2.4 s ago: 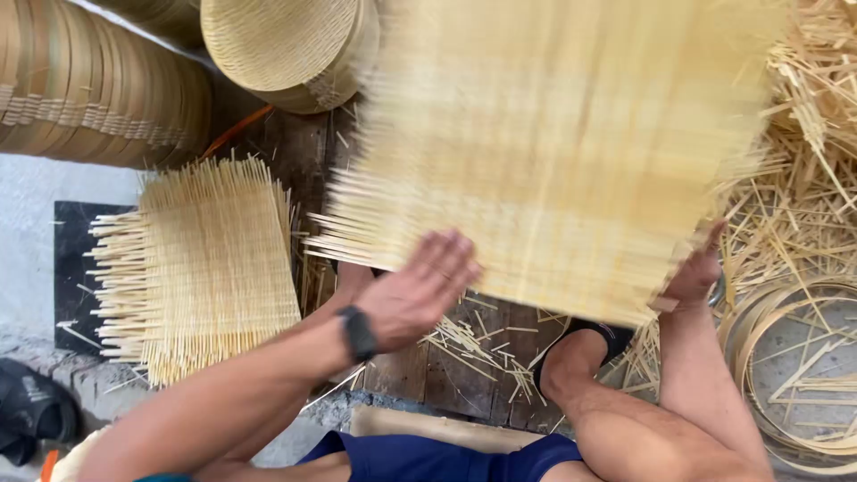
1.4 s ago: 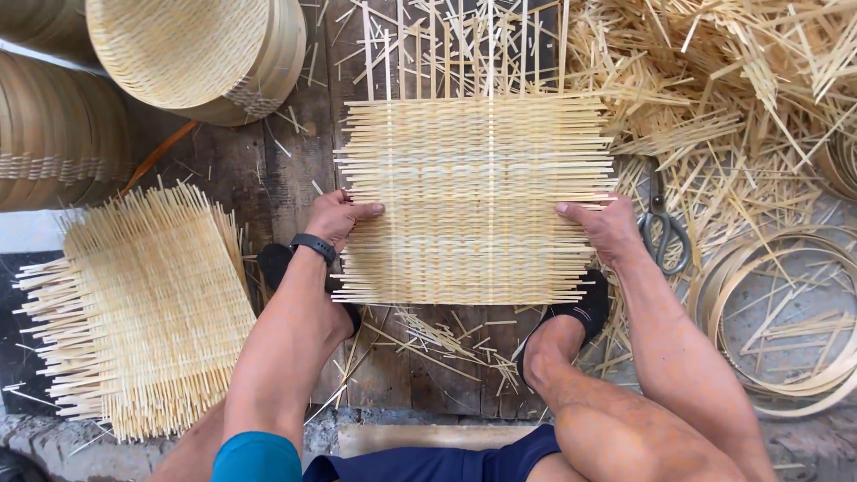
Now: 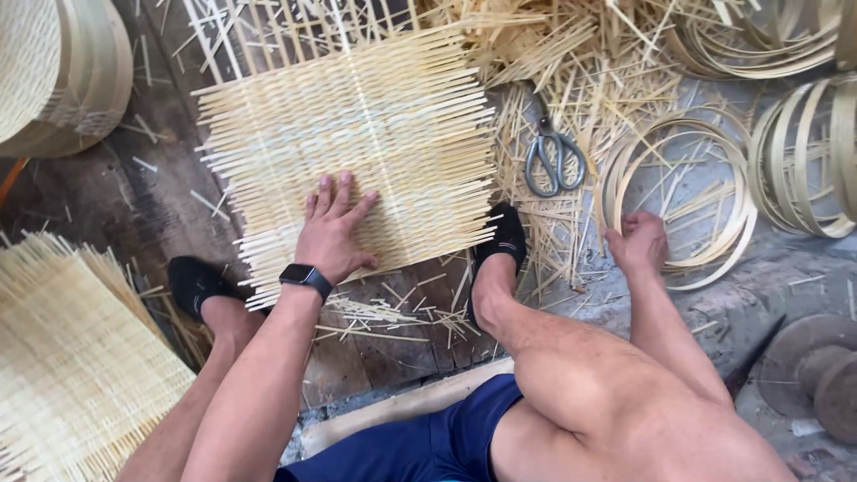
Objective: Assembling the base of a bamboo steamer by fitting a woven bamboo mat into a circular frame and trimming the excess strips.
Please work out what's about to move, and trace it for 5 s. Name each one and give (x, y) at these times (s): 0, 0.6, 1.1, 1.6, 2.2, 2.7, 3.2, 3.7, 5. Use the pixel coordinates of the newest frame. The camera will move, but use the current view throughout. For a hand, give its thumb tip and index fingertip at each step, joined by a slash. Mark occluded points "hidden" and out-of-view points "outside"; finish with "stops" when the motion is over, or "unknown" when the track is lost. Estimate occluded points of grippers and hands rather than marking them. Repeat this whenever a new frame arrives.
woven bamboo mat: (351, 158) (352, 177) stops
bamboo hoop frame: (676, 198) (677, 199) (351, 280) (212, 183) (309, 189) (294, 156) (316, 171) (340, 185) (350, 194)
left hand: (374, 266)/(376, 192) (426, 161)/(386, 87) (187, 146)/(244, 159) (139, 167)/(182, 205) (176, 175)/(210, 199) (188, 208)/(215, 236) (233, 210)/(222, 198) (263, 224)/(252, 214) (268, 225)/(262, 221)
right hand: (610, 227)/(636, 217) outside/(803, 142) (551, 5)/(522, 69) outside/(455, 43) (483, 71)/(458, 119) (468, 81)/(455, 139) (426, 136)/(427, 130) (434, 160)/(437, 150) (425, 164)/(435, 156)

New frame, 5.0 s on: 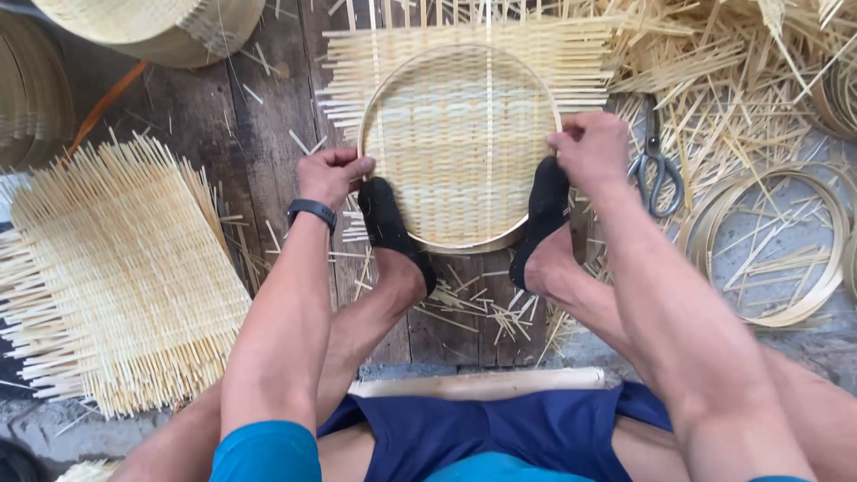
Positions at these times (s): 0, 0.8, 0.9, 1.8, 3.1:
woven bamboo mat: (462, 138) (462, 138) (462, 138) (483, 135) (460, 139)
bamboo hoop frame: (459, 147) (472, 145) (473, 141) (478, 149) (459, 140)
left hand: (368, 157)/(361, 153) (440, 64)/(428, 33) (459, 43)/(454, 25) (473, 26)/(454, 54) (350, 136)/(348, 152)
right hand: (546, 136)/(556, 131) (430, 254)/(434, 176) (424, 245)/(425, 183) (496, 38)/(491, 44) (662, 185)/(658, 179)

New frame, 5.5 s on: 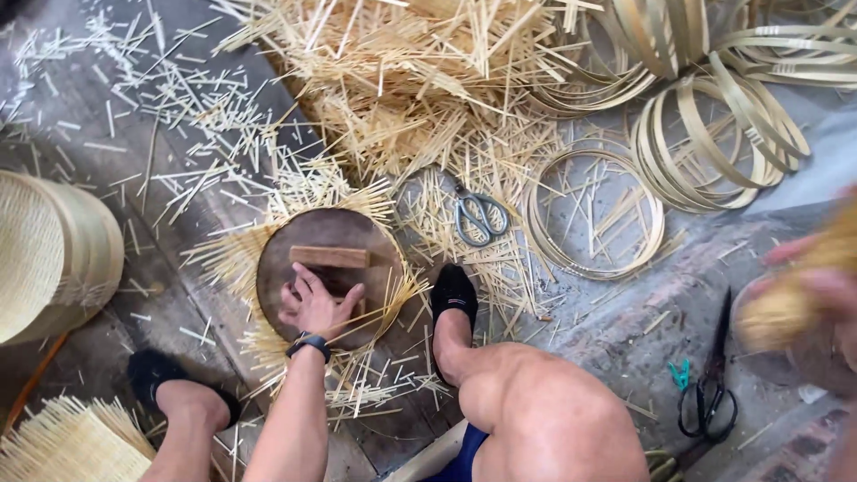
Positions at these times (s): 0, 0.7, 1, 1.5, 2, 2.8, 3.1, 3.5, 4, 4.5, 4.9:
woven bamboo mat: (328, 274) (329, 280) (322, 283) (314, 278) (326, 270) (316, 276) (323, 279) (327, 283) (329, 285) (333, 286) (335, 290)
straw hand broom: hidden (418, 63) (416, 46) (740, 152) hidden hidden hidden hidden hidden hidden hidden
gray-handled metal scissors: (475, 210) (475, 210) (475, 210) (475, 210) (475, 210) (470, 219) (474, 236) (387, 219) (437, 262) (409, 232) (416, 235)
left hand: (362, 289)/(294, 265) (365, 295)/(294, 272) (357, 295)/(289, 272) (350, 292)/(280, 272) (350, 282)/(278, 267) (354, 269)/(266, 275) (364, 295)/(285, 254) (368, 299)/(294, 255) (371, 293)/(286, 261) (372, 294)/(288, 262) (371, 315)/(303, 256)

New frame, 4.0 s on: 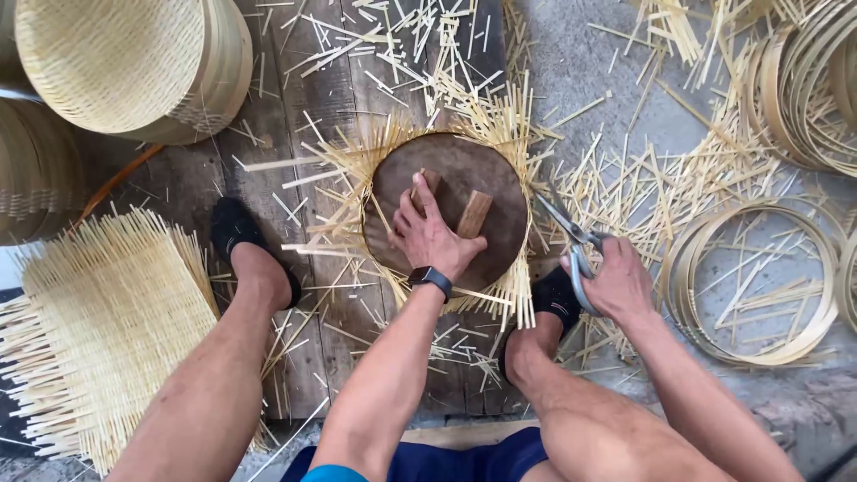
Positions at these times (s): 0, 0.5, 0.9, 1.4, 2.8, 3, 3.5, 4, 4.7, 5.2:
woven bamboo mat: (445, 214) (448, 217) (448, 222) (465, 218) (452, 213) (445, 215) (442, 215) (446, 219) (446, 217) (443, 223)
bamboo hoop frame: (446, 214) (448, 217) (448, 222) (466, 218) (454, 213) (446, 217) (443, 215) (446, 219) (446, 218) (443, 225)
round dark wooden mold with two blocks: (446, 214) (448, 217) (448, 222) (466, 218) (454, 213) (446, 217) (443, 215) (446, 219) (446, 218) (443, 225)
gray-handled metal scissors: (573, 241) (547, 190) (553, 197) (549, 178) (531, 165) (550, 179) (551, 177) (540, 171) (561, 173) (548, 185)
left hand: (483, 241)/(414, 171) (483, 242)/(416, 173) (472, 262)/(433, 173) (461, 272)/(475, 173) (463, 273)/(461, 254) (463, 261)/(445, 230) (486, 250)/(439, 182) (476, 269)/(456, 189) (442, 279)/(477, 208) (433, 270)/(476, 224)
right hand: (560, 255)/(595, 243) (557, 201)/(587, 189) (555, 203)/(585, 190) (556, 199)/(591, 179) (550, 183)/(579, 163) (568, 188)/(583, 176) (566, 197)/(578, 192) (552, 191)/(578, 175) (565, 185)/(582, 194) (557, 193)/(564, 181)

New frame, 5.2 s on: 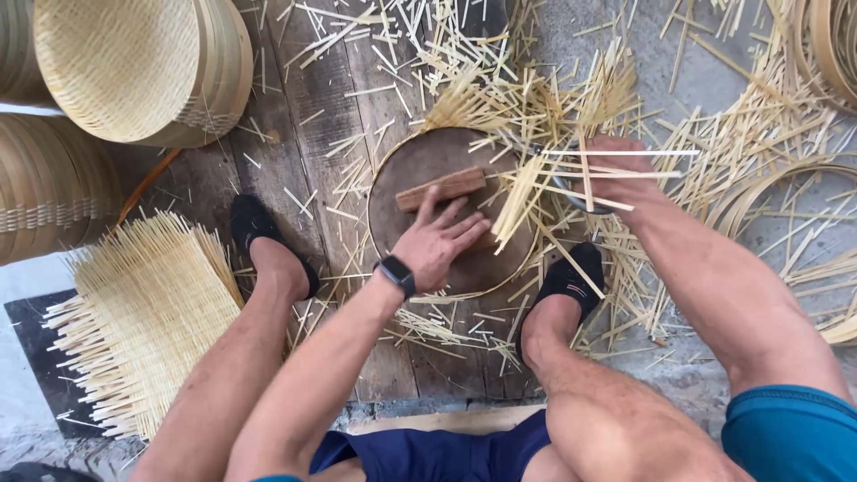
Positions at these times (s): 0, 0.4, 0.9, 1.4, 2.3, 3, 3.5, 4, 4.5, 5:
bamboo hoop frame: (451, 213) (448, 208) (451, 209) (449, 218) (444, 217) (456, 211) (459, 207) (457, 219) (465, 211) (465, 193)
round dark wooden mold with two blocks: (451, 213) (450, 207) (455, 211) (446, 222) (430, 217) (466, 193) (487, 178) (456, 217) (453, 218) (457, 208)
gray-handled metal scissors: (562, 167) (551, 168) (551, 169) (555, 173) (542, 159) (659, 133) stops
left hand: (443, 259)/(484, 211) (458, 156)/(380, 186) (480, 178)/(403, 162) (494, 204)/(428, 158) (500, 234)/(458, 163) (465, 119)/(455, 117) (482, 126)/(465, 124) (373, 208)/(378, 211) (368, 218)/(381, 220) (420, 260)/(424, 260)
right hand: (573, 175)/(582, 162) (563, 171)/(573, 136) (562, 173)/(585, 166) (579, 183)/(590, 165) (561, 166)/(578, 167) (580, 184)/(600, 166) (538, 199)/(545, 200) (621, 165)/(622, 148) (545, 237)/(540, 237) (532, 234)/(534, 246)

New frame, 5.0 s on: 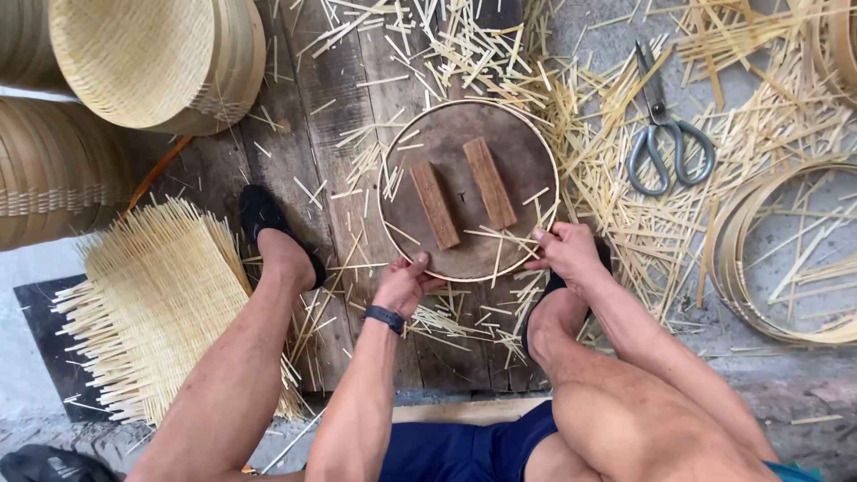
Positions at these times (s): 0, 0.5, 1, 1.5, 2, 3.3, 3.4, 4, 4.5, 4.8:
woven bamboo mat: hidden (494, 149) (533, 147) (308, 152) (447, 177) (440, 143) (385, 110) (116, 54) (126, 61) (127, 62)
bamboo hoop frame: (469, 190) (497, 153) (533, 153) (308, 152) (447, 177) (440, 143) (385, 110) (118, 56) (127, 62) (129, 63)
round dark wooden mold with two blocks: (469, 190) (507, 167) (538, 179) (512, 217) (535, 119) (463, 165) stops
left hand: (423, 256)/(426, 256) (450, 219)/(441, 171) (458, 194)/(449, 153) (188, 144)/(230, 161) (335, 143)/(355, 160) (408, 250)/(430, 230) (355, 221)/(374, 201) (189, 130)/(189, 103) (194, 140)/(183, 113) (208, 255)/(165, 224)
right hand: (535, 232)/(536, 244) (493, 202)/(497, 177) (550, 212)/(538, 185) (535, 215)/(516, 198) (560, 213)/(545, 219) (539, 255)/(540, 251) (538, 256)/(539, 252) (534, 255)/(538, 251) (534, 254)/(537, 250) (539, 249)/(541, 246)

